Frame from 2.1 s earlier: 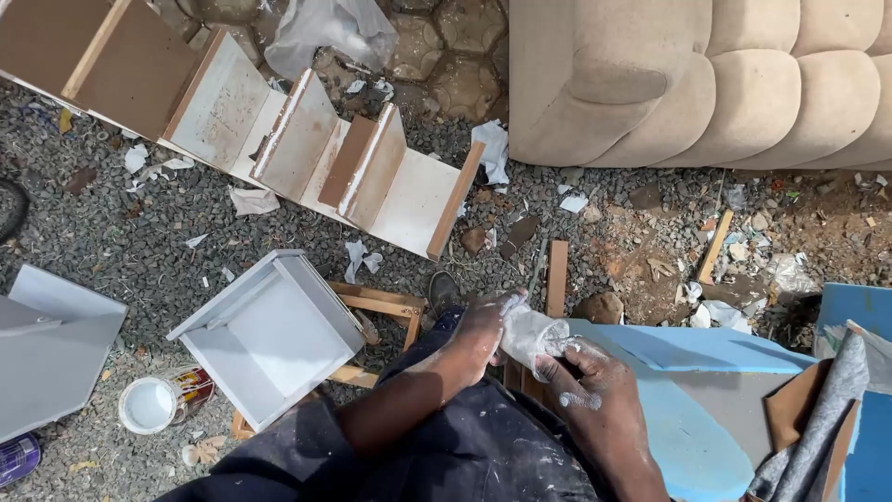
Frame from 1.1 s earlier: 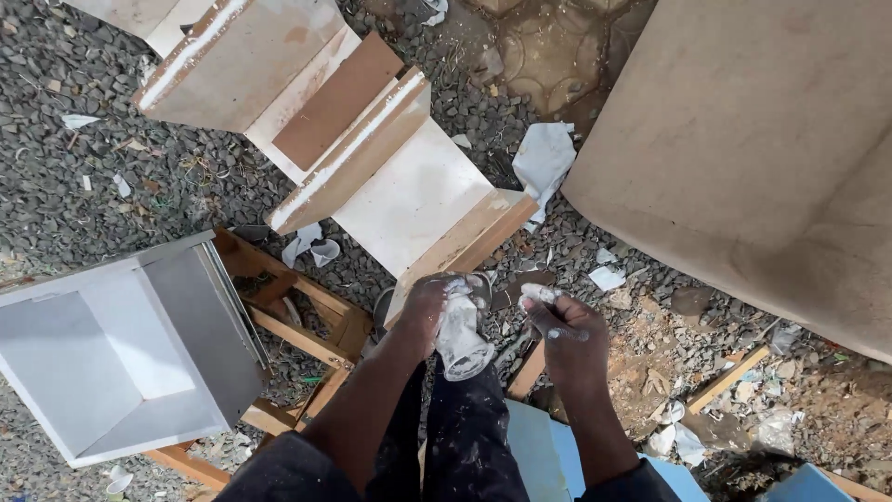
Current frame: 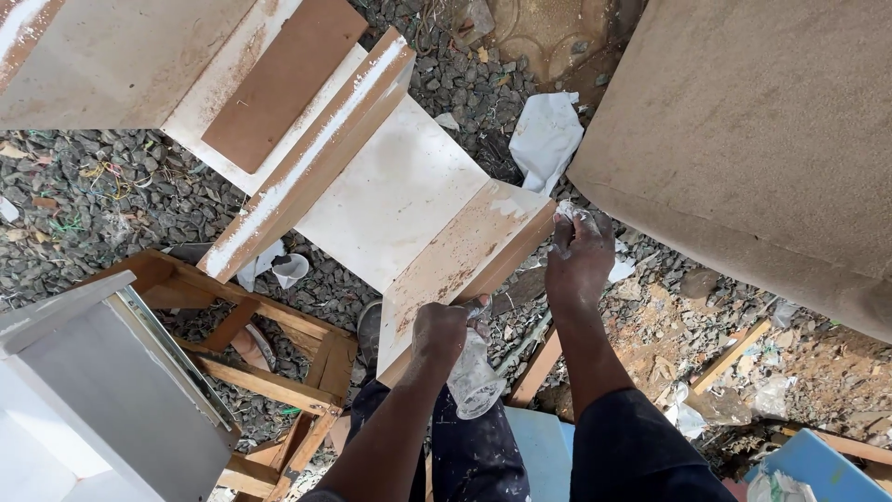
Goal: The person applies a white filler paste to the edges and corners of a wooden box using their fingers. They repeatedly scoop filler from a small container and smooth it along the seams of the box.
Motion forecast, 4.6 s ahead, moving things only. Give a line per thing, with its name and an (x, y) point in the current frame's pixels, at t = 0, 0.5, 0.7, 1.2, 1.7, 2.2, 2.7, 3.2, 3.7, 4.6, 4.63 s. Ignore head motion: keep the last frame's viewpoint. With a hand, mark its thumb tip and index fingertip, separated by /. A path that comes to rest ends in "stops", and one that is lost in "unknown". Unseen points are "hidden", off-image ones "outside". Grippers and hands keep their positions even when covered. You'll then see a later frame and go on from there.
small plastic cup of white filler: (472, 376) (470, 375) (466, 380) (441, 382) (415, 394) (403, 403) (396, 406) (384, 408) (370, 387) (366, 364) (365, 365)
small filler-coated scraper: (566, 212) (557, 214) (551, 216) (526, 242) (478, 297) (516, 264) (496, 272) (491, 275) (439, 330) (429, 379) (423, 384)
left hand: (468, 311)/(461, 321) (468, 315)/(462, 327) (478, 309)/(471, 324) (418, 315)/(422, 335) (385, 321)/(402, 335) (361, 341)/(394, 355) (365, 348)/(385, 335) (355, 340)/(381, 347) (335, 327)/(365, 333) (322, 322)/(350, 316) (321, 320)/(351, 319)
right hand: (569, 216)/(599, 212) (549, 259)/(554, 237) (543, 261)/(548, 232) (516, 293)/(520, 254) (471, 334)/(471, 313) (509, 276)/(525, 269) (495, 288)/(494, 295) (487, 306)/(479, 308) (447, 346)/(439, 344) (416, 383)/(425, 399) (407, 385)/(420, 395)

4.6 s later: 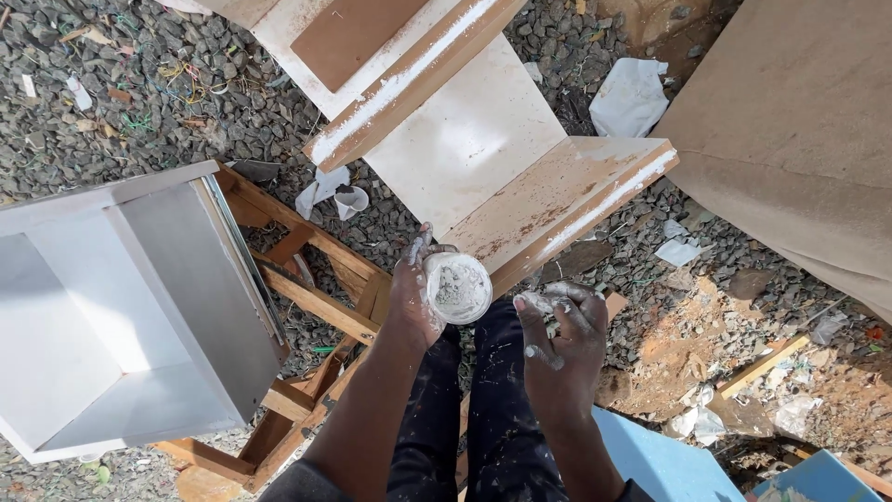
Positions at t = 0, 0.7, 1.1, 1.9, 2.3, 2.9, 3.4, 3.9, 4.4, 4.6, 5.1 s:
small plastic cup of white filler: (456, 287) (478, 320) (476, 322) (476, 317) (475, 318) (469, 315) (458, 316) (425, 307) (416, 304) (414, 301) (413, 308)
small filler-coated scraper: (537, 301) hidden hidden (499, 313) (493, 317) (520, 300) (566, 243) (529, 269) (467, 310) (460, 316) (488, 303)
left hand: (419, 233)/(445, 239) (468, 273)/(476, 303) (459, 267)/(462, 273) (450, 263)/(451, 271) (450, 264)/(447, 277) (438, 261)/(447, 281) (429, 268)/(441, 282) (392, 267)/(407, 275) (382, 269)/(399, 278) (382, 267)/(397, 280) (387, 276)/(396, 280)
right hand: (521, 300)/(529, 314) (487, 330)/(489, 335) (491, 337)/(493, 338) (487, 330)/(493, 356) (482, 327)/(484, 320) (518, 301)/(511, 321) (556, 250)/(551, 263) (525, 295)/(515, 313) (460, 333)/(451, 323) (454, 349)/(446, 329) (479, 336)/(477, 314)

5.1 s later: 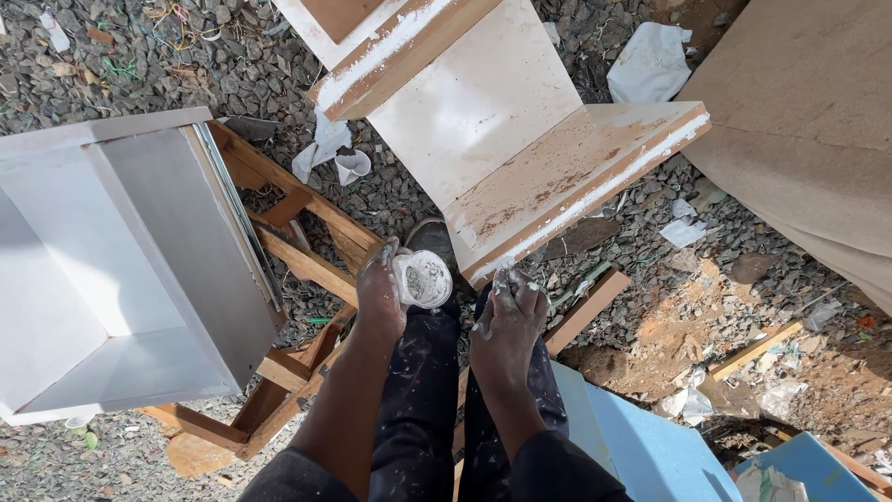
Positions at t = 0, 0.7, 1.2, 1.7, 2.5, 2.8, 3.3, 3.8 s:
small plastic cup of white filler: (421, 279) (432, 267) (516, 413) outside hidden hidden outside hidden
small filler-coated scraper: (502, 275) (500, 308) hidden hidden hidden hidden hidden hidden
left hand: (395, 244)/(403, 249) (408, 218)/(427, 233) (494, 276)/(515, 307) outside unknown
right hand: (491, 308)/(489, 285) (478, 307)/(504, 319) (561, 479)/(531, 434) unknown

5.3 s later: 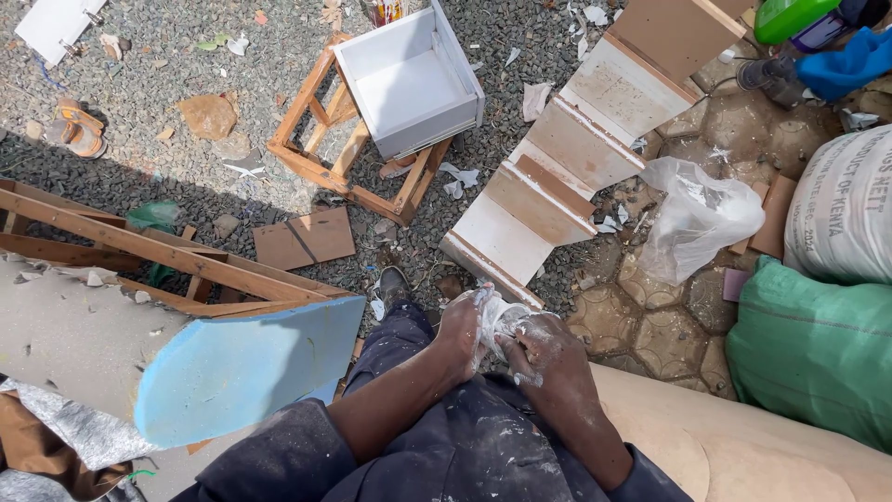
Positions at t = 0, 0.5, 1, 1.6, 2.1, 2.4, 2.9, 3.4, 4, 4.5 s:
left hand: (480, 300)/(494, 304) (488, 294)/(495, 303) (470, 273)/(487, 287) (466, 280)/(474, 295) (492, 285)/(498, 301) (486, 289)/(494, 305) (485, 281)/(484, 318) (478, 279)/(485, 314) (494, 279)/(504, 309) (489, 280)/(496, 316)
right hand: (506, 341)/(510, 327) (501, 349)/(507, 341) (507, 333)/(507, 327) (506, 331)/(516, 338) (522, 324)/(529, 333) (513, 338)/(522, 345) (515, 337)/(522, 335) (517, 334)/(517, 325) (531, 331)/(527, 319) (526, 336)/(525, 327)

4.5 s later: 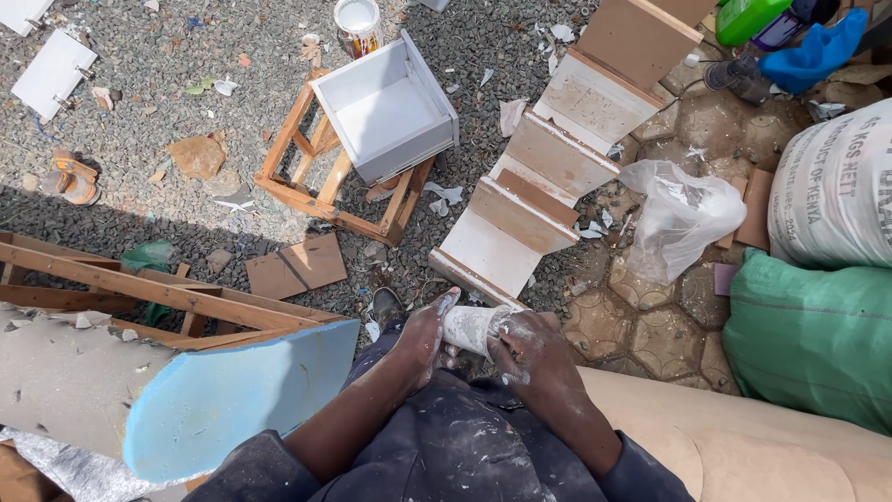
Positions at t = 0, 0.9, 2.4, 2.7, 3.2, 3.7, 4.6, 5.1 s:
small plastic cup of white filler: (471, 329) (471, 328) (460, 327) (449, 319) (402, 273) (411, 278) (442, 282) (439, 277)
small filler-coated scraper: hidden hidden hidden hidden (425, 257) (439, 244) (434, 253) (423, 246)
left hand: (456, 289)/(466, 323) (459, 288)/(465, 321) (445, 290)/(450, 323) (432, 283)/(443, 305) (381, 247)/(387, 269) (397, 260)/(411, 258) (423, 267)/(430, 275) (419, 259)/(427, 272)
right hand: (493, 340)/(493, 331) (489, 341)/(489, 342) (472, 336)/(475, 334) (453, 315)/(460, 319) (419, 263)/(425, 274) (434, 242)/(444, 253) (441, 251)/(439, 256) (432, 240)/(427, 250)

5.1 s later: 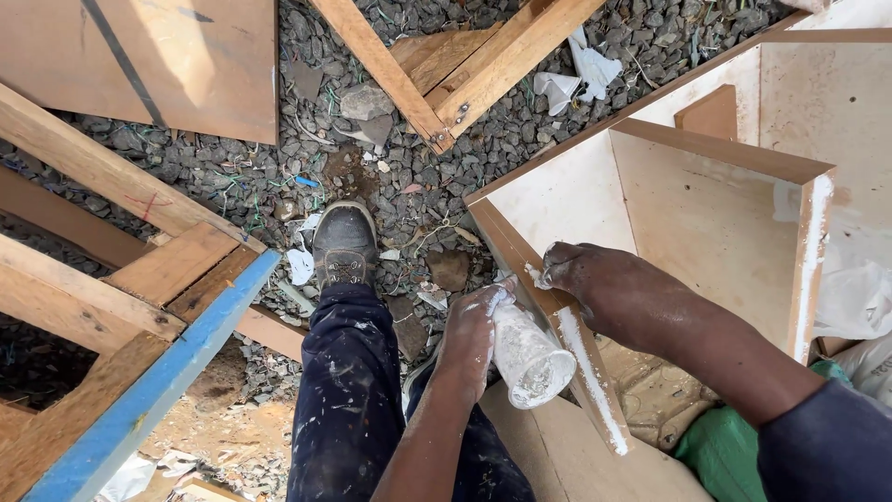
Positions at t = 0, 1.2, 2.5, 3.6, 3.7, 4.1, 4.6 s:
small plastic cup of white filler: (528, 357) (523, 337) (483, 331) (445, 310) (447, 310) (451, 316) (457, 310)
small filler-coated scraper: (538, 275) (517, 242) (569, 351) hidden hidden hidden hidden
left hand: (502, 286)/(488, 291) (485, 283)/(468, 279) (448, 283)/(481, 283) (416, 287)/(412, 257) (420, 295)/(409, 260) (414, 265)/(431, 266) (414, 266)/(423, 267)
right hand: (582, 293)/(540, 290) (536, 248)/(520, 255) (551, 366)/(558, 372) (458, 344)/(435, 315) (457, 338)/(438, 317) (460, 338)/(464, 320) (461, 320)/(472, 340)

